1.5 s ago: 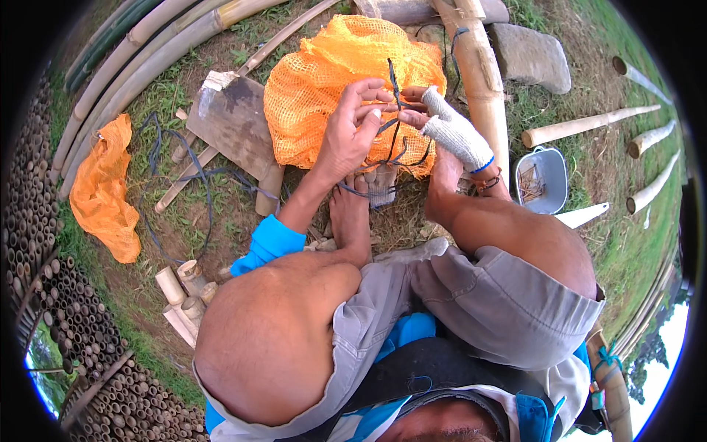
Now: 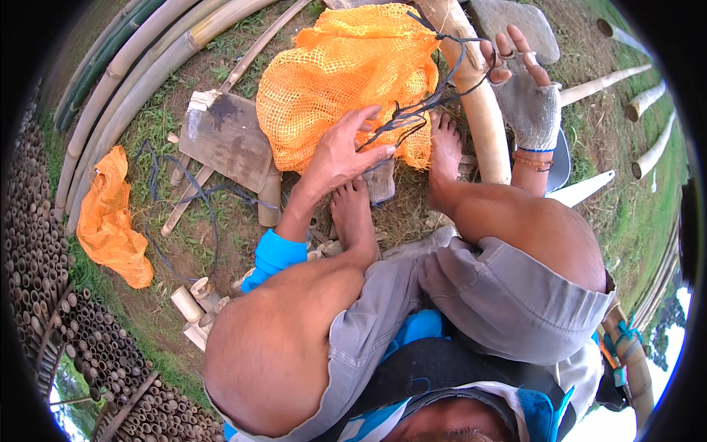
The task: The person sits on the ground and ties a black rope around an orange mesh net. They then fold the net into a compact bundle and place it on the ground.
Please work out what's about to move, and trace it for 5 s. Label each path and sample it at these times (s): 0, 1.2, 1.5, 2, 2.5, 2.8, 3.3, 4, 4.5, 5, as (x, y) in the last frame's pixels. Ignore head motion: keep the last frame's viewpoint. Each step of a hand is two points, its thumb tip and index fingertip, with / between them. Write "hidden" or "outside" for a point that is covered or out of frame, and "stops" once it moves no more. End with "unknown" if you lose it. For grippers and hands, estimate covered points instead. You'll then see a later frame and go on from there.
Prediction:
black rope: (411, 113) (398, 118) (383, 113) (388, 115) (402, 120) (373, 117) (348, 131) (360, 122) (331, 137) (353, 135)
small red lighter: hidden hidden hidden hidden (535, 151) (423, 45) (362, 88) (384, 65) (352, 111) (347, 96)
red cigarette pack: hidden (524, 277) (515, 252) hidden hidden hidden hidden hidden hidden hidden
left hand: (380, 139)/(371, 109) (337, 146)/(339, 133) (325, 144)/(325, 131) (366, 103)/(365, 89) (396, 58)/(408, 58) (325, 55)/(337, 55) (313, 75)/(324, 70) (293, 87)/(305, 86) (288, 98)/(295, 96) (328, 107)/(326, 88)
right hand: (528, 59)/(506, 30) (536, 282)/(540, 281) (521, 265)/(522, 269) (518, 250)/(523, 247) (523, 161)/(521, 147) (414, 56)/(400, 40) (357, 101)/(345, 100) (374, 80)/(362, 63) (350, 123)/(338, 120) (350, 92)/(340, 103)

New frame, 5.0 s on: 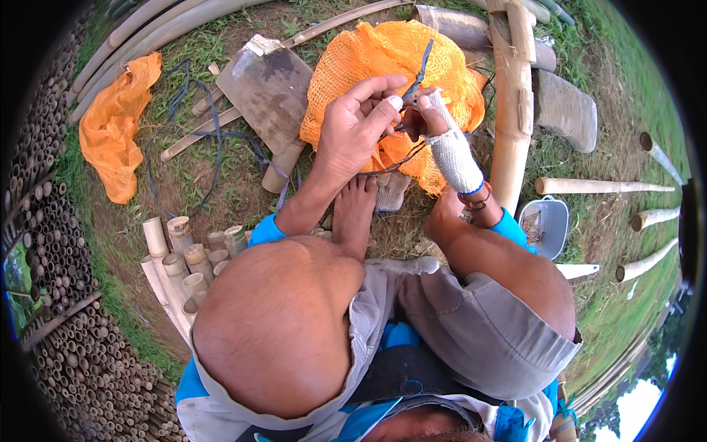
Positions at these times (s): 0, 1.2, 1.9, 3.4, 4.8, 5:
black rope strand: hidden hidden hidden hidden (269, 89) (256, 110)
short knotted black rope end: hidden hidden hidden (424, 64) (427, 49) (427, 49)
small red lighter: (413, 102) (419, 107) (419, 102) (417, 104) (471, 109) (469, 110)
left hand: (397, 103)/(401, 85) (410, 119)/(395, 78) (405, 108)/(384, 76) (406, 107)/(385, 87) (213, 72)/(193, 71) (209, 89)/(178, 91)
right hand: (419, 100)/(403, 105) (428, 104)/(405, 94) (427, 100)/(404, 88) (423, 101)/(402, 97) (461, 116)/(460, 102) (454, 118)/(455, 105)

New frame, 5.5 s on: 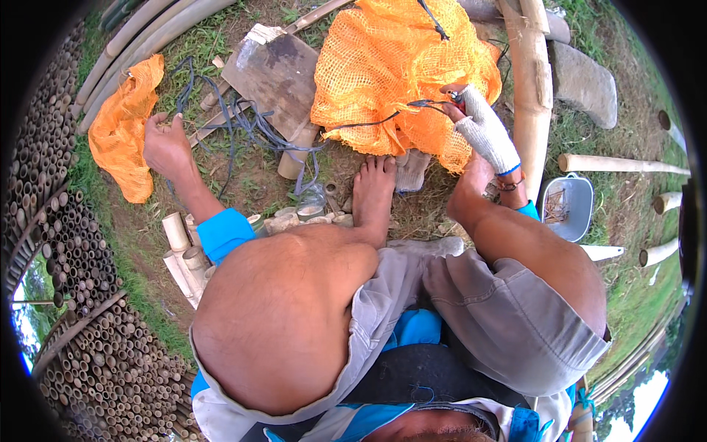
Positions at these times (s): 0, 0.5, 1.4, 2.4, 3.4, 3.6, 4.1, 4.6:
orange mesh net: (400, 75) (400, 71) (399, 79) (410, 71) (413, 53) (415, 62) stops
black rope: (414, 105) (396, 113) (442, 88) (416, 43) (391, 109) (370, 93) (317, 98) (341, 129)
small red lighter: (456, 98) (431, 110) (521, 77) (527, 85) (405, 111) (422, 94) (442, 90) (475, 77)
left hand: (180, 121)/(160, 114) (324, 127)/(318, 111) (383, 128)/(372, 115) (371, 95)/(368, 72) (376, 114)/(374, 104) (308, 93)/(306, 83) (215, 111)/(227, 103) (250, 129)/(263, 125)
right hand: (443, 108)/(443, 92) (426, 125)/(421, 98) (509, 79)/(507, 77) (512, 90)/(505, 51) (405, 119)/(390, 86) (426, 110)/(421, 94) (423, 96)/(429, 90) (459, 78)/(456, 76)

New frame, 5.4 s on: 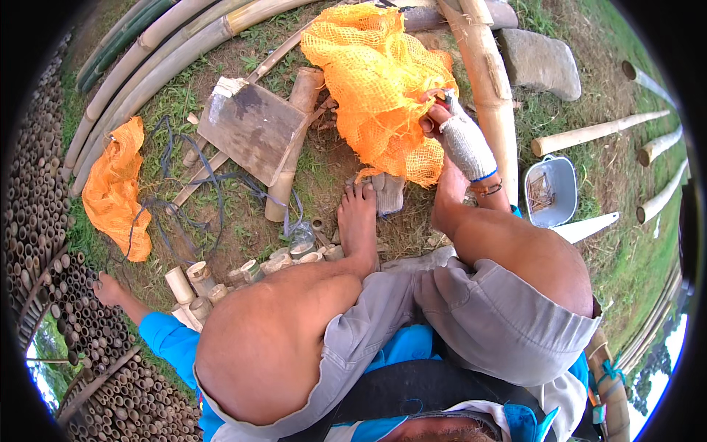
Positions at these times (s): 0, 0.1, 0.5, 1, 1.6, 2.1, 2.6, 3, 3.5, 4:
orange mesh net: (381, 88) (371, 85) (363, 90) (348, 101) (295, 111) (259, 86) outside (376, 96) (363, 119) (345, 128)
small red lighter: (444, 101) (416, 116) (414, 121) (478, 196) hidden hidden hidden hidden hidden hidden
left hand: (165, 229)/(151, 224) (166, 204)/(147, 193) (345, 170)/(345, 115) (219, 119)/(222, 110) (149, 176)/(152, 157) (56, 211)/(55, 188) (47, 207)/(39, 180) (194, 173)/(204, 168) (192, 119)/(179, 115) (189, 118)/(199, 114)
right hand: (431, 107)/(424, 102) (410, 125)/(400, 120) (402, 134)/(388, 119) (454, 149)/(457, 142) (435, 164)/(448, 155) (471, 91)/(471, 73) unknown

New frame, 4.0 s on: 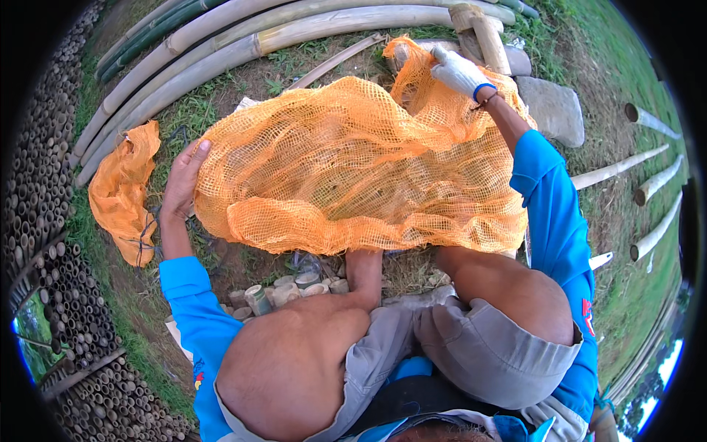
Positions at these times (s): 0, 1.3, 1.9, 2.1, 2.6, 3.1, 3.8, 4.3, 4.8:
orange mesh net: (359, 166) (394, 139) (375, 143) (382, 129) stops
orange mesh net: (124, 193) (124, 193) (124, 193) (124, 193) (118, 202) (108, 200) (250, 131) (262, 43) (280, 110)
left hand: (208, 137)/(216, 133) (225, 126)/(219, 113) (299, 204)/(297, 173) (270, 201)/(264, 180) (175, 157)/(166, 150) (237, 98)/(217, 76) (219, 172)/(197, 141) (84, 176)/(66, 173) (69, 149)/(62, 143)
right hand: (435, 63)/(435, 52) (545, 139)/(545, 139) (525, 120)/(523, 119) (561, 142)/(557, 137) (564, 148)/(560, 142) (505, 106)/(489, 86) (456, 95)/(452, 62) unknown

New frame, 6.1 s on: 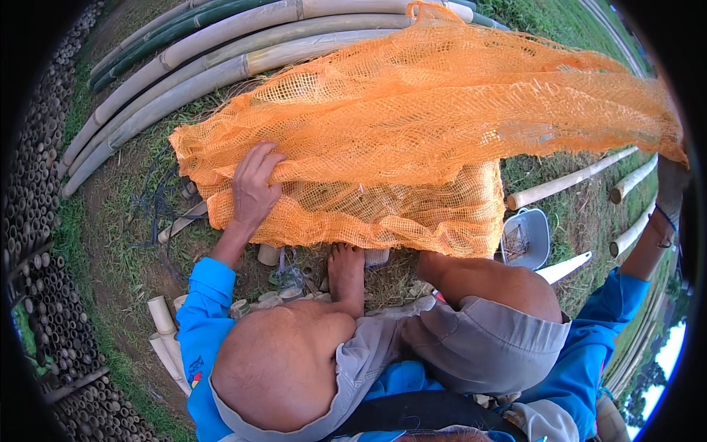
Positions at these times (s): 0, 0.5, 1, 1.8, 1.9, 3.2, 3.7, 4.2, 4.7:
orange mesh net: (420, 110) (358, 42) (324, 29) (375, 166) (375, 166) (401, 175) (405, 172) (422, 178) (422, 172)
left hand: (277, 172)/(278, 147) (59, 116)/(60, 101) (75, 183)/(82, 166) (217, 234)/(228, 261) (216, 233)/(228, 260) (261, 90)/(255, 83) (340, 73)/(325, 44) (342, 60)/(321, 52) (369, 86)/(348, 77)

